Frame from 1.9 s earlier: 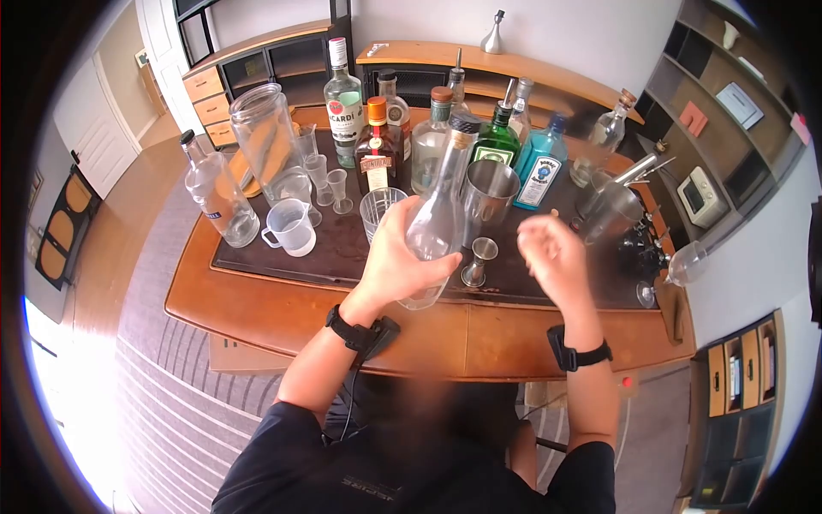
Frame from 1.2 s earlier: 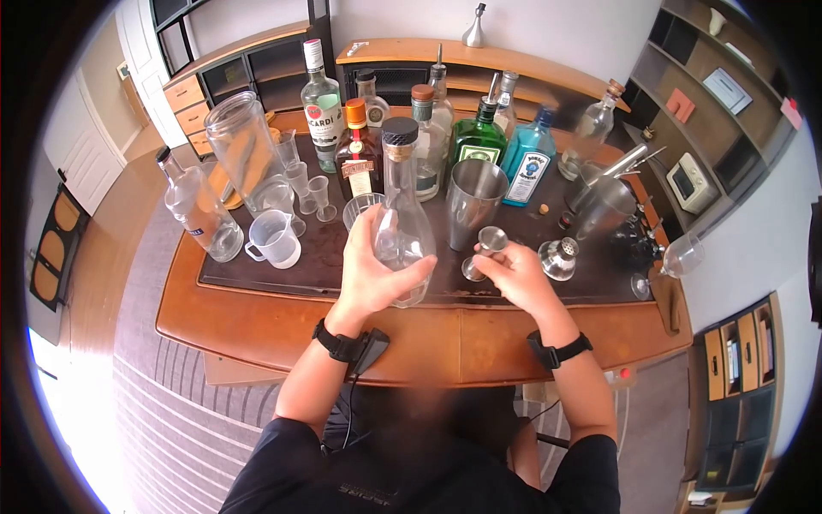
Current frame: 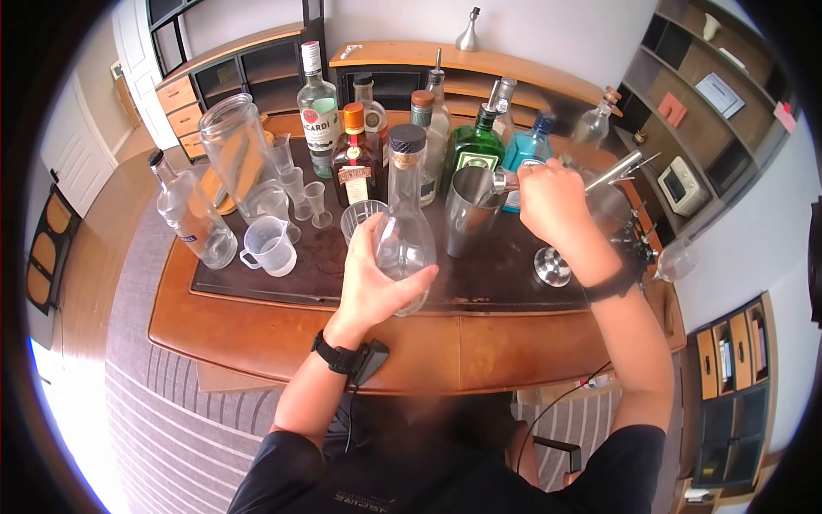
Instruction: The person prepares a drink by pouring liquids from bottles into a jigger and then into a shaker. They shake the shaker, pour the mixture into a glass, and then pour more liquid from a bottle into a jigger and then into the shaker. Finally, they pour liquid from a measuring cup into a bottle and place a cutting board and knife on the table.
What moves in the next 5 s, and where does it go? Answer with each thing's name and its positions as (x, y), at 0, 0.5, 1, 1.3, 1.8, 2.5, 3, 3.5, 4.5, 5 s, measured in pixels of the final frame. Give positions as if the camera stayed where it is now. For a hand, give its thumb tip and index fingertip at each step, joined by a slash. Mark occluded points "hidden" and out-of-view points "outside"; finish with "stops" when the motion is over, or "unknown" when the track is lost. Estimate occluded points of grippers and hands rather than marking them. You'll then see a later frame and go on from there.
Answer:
clear long-necked bottle with black stopper: (403, 231) (405, 232) (404, 235) (405, 237) (450, 276) (637, 107) (552, 105) (550, 114) (570, 100) (570, 100)
steel jigger: (510, 181) (510, 173) (496, 273) stops
left hand: (429, 273)/(386, 216) (430, 273)/(387, 216) (429, 273)/(383, 216) (429, 274)/(385, 217) (453, 319)/(427, 245) (441, 285)/(435, 267) (438, 285)/(437, 267) (443, 286)/(442, 272) (428, 276)/(427, 259) (432, 279)/(429, 263)
right hand: (530, 194)/(530, 187) (519, 177)/(525, 167) (490, 276)/(499, 274) (486, 287)/(505, 274) (425, 270)/(439, 263) (661, 31)/(675, 57) (555, 83)/(570, 92) (548, 93)/(558, 110) (479, 180)/(511, 162) (466, 213)/(498, 174)

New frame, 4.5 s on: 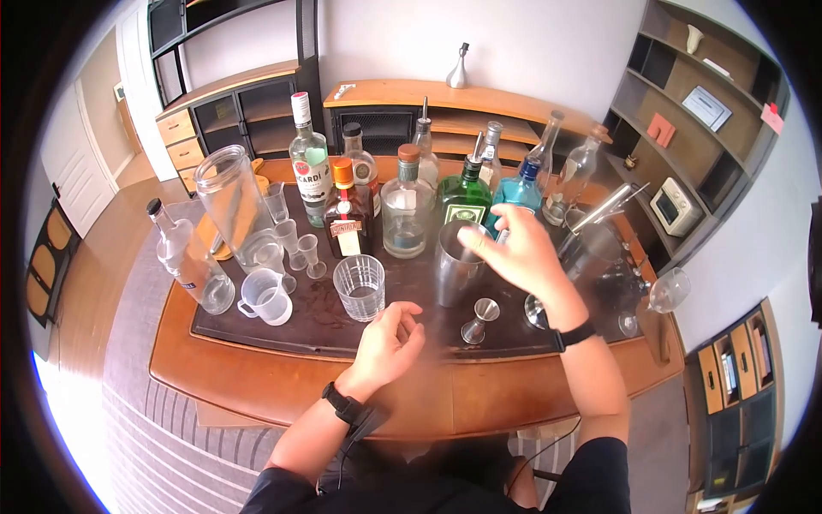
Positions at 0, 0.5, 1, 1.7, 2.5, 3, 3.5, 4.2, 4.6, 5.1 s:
clear Martini bottle with silver top: (489, 159) (489, 159) (489, 159) (488, 162) (510, 117) (567, 95) (478, 307) (414, 307) (398, 323) (386, 327)
left hand: (418, 330)/(417, 313) (423, 332)/(420, 316) (427, 335)/(425, 323) (428, 335)/(427, 324) (429, 339)/(430, 328) (429, 338)/(427, 325) (442, 372)/(393, 287) (416, 350)/(382, 281) (390, 356)/(382, 298) (373, 358)/(381, 300)
right hand: (464, 238)/(496, 215) (453, 269)/(484, 226) (453, 270)/(487, 223) (481, 139)/(498, 139) (521, 66)/(534, 74) (604, 2)/(609, 19) (465, 210)/(488, 199) (511, 304)/(519, 285) (468, 328)/(473, 316) (460, 331)/(462, 324)

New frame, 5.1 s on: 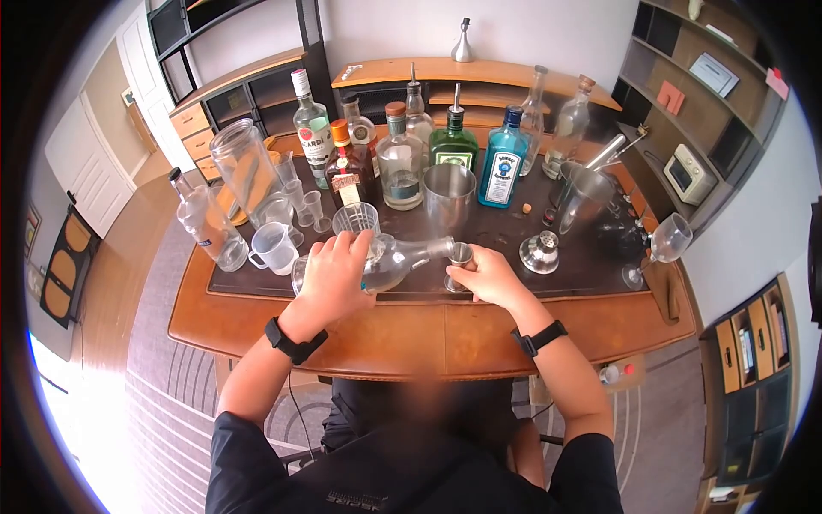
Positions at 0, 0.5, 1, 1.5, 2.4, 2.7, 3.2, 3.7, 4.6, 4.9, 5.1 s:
clear Martini bottle with silver top: (376, 263) (376, 255) (377, 252) (376, 249) (378, 245) stops
left hand: (364, 293)/(369, 235) (359, 281)/(371, 228) (355, 278)/(371, 224) (352, 271)/(372, 219) (355, 267)/(380, 215) (354, 267)/(380, 214) (350, 264)/(378, 211) (350, 263)/(381, 211) stops

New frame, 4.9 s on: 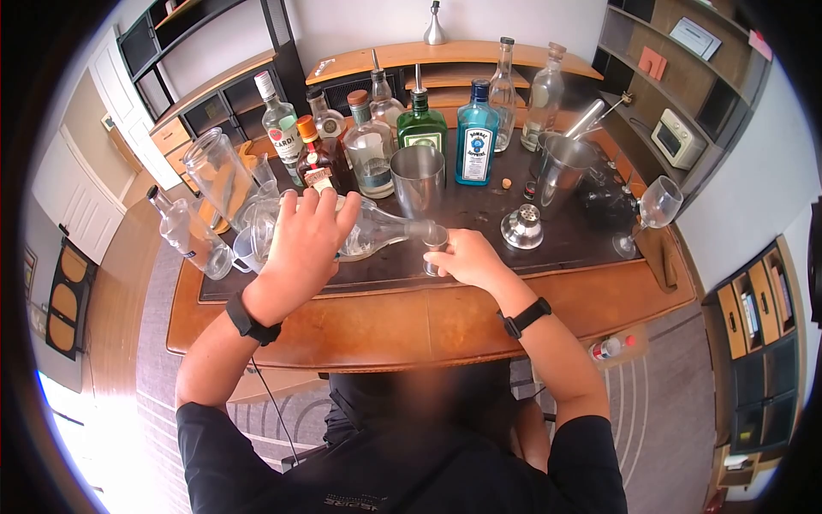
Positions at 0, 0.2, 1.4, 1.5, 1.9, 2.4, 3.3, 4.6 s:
steel jigger: (434, 251) (435, 251) (435, 251) (435, 251) (435, 250) (435, 251) (435, 250) (446, 144)
clear Martini bottle with silver top: (349, 230) (350, 230) (352, 228) (352, 228) (351, 228) (351, 228) (356, 240) (362, 220)
left hand: (325, 257)/(350, 197) (324, 258)/(350, 197) (326, 253)/(355, 192) (326, 253)/(355, 192) (325, 254)/(354, 193) (327, 255)/(356, 193) (336, 264)/(349, 207) (384, 256)/(346, 207)
right hand: (429, 256)/(433, 257) (429, 256)/(434, 257) (428, 257)/(434, 258) (429, 257)/(434, 258) (429, 257)/(435, 257) (429, 257)/(435, 258) (429, 257)/(434, 257) (465, 152)/(463, 144)

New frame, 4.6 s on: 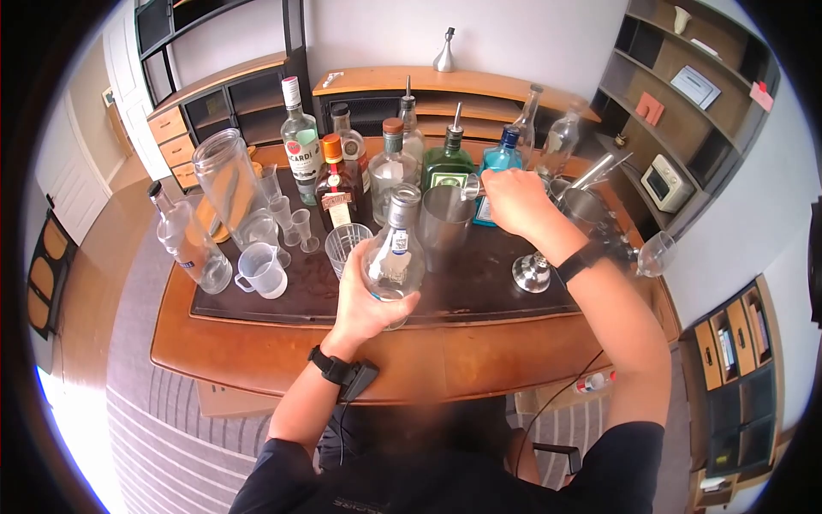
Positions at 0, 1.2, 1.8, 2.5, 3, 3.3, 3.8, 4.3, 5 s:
steel jigger: (478, 188) (477, 278) stops
clear Martini bottle with silver top: (394, 257) (402, 268) (439, 270) (551, 210) (509, 68) (481, 112) (465, 130) stops
left hand: (416, 297)/(376, 241) (419, 312)/(383, 249) (444, 318)/(408, 246) (438, 298)/(432, 263) (448, 314)/(448, 293) (448, 312)/(446, 295) (446, 308)/(444, 294) (444, 302)/(442, 289) (438, 299)/(435, 284)
right hand: (496, 199)/(495, 190) (467, 283)/(475, 279) (435, 285)/(450, 253) (623, 132)/(612, 137) (518, 3)/(540, 22) (476, 75)/(493, 87) (460, 108)/(477, 118) (457, 116)/(469, 120) (492, 153)/(502, 155)

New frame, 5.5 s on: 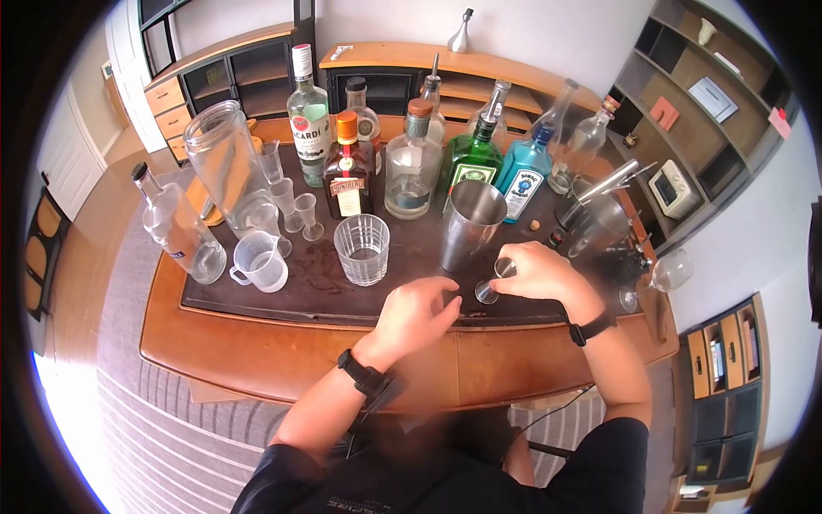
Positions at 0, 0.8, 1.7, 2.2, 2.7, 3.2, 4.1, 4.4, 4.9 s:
steel jigger: (496, 280) (508, 293) stops
steel shaker tin: (469, 224) (469, 224) (460, 250) (457, 231) (456, 232) (447, 229) (453, 232) (455, 237) (458, 242)
left hand: (457, 303)/(453, 290) (455, 300)/(449, 281) (438, 282)/(414, 239) (441, 285)/(411, 237) (447, 286)/(417, 234) (464, 273)/(425, 227) (465, 278)/(412, 220) (452, 262)/(410, 207) (239, 240)/(222, 233)
right hand: (493, 288)/(505, 269) (478, 261)/(514, 204) (457, 280)/(473, 210) (447, 248)/(467, 215) (445, 253)/(464, 206) (483, 260)/(516, 204) (520, 277)/(549, 255) (505, 246)/(525, 220) (443, 264)/(464, 218)

